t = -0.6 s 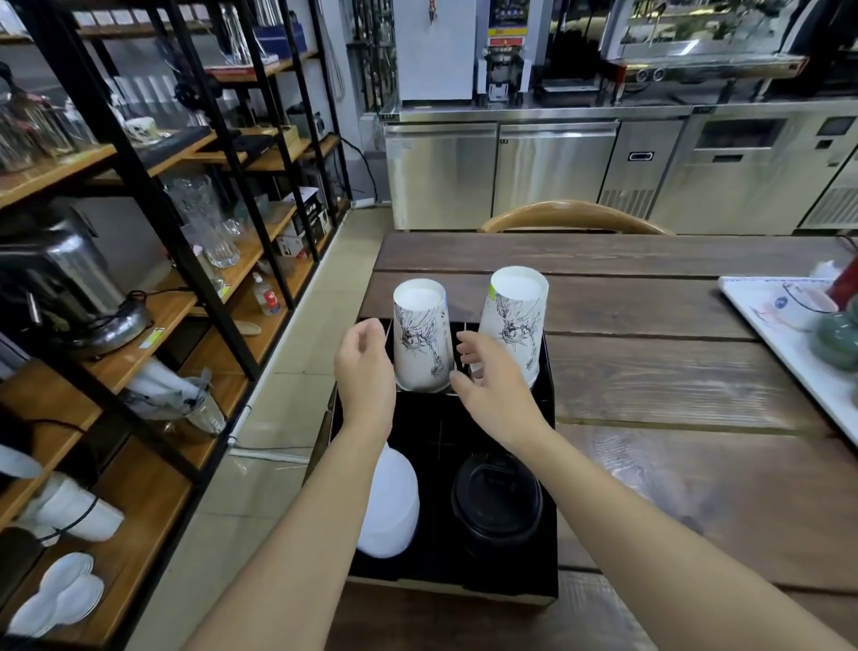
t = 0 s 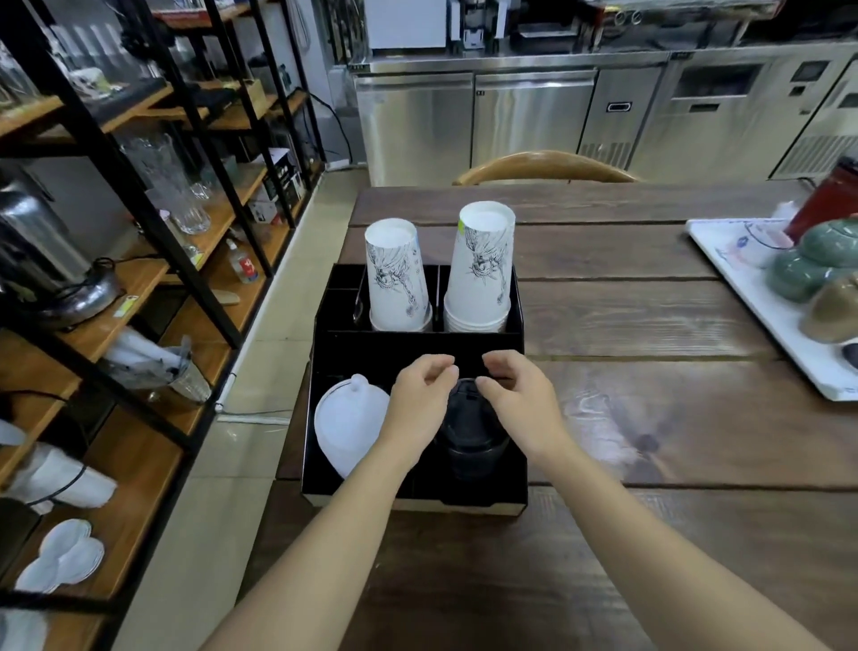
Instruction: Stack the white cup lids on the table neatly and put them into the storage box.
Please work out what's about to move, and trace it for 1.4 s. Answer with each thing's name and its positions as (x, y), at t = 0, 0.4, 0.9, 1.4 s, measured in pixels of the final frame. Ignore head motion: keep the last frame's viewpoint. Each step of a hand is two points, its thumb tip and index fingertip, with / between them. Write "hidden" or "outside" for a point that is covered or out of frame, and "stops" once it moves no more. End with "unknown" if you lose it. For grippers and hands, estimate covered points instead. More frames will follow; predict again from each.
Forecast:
left hand: (452, 366)/(457, 356) (457, 388)/(454, 379) (446, 396)/(439, 394) (448, 391)/(447, 389)
right hand: (480, 377)/(479, 355) (482, 403)/(498, 379) (481, 398)/(481, 375) (483, 399)/(485, 385)

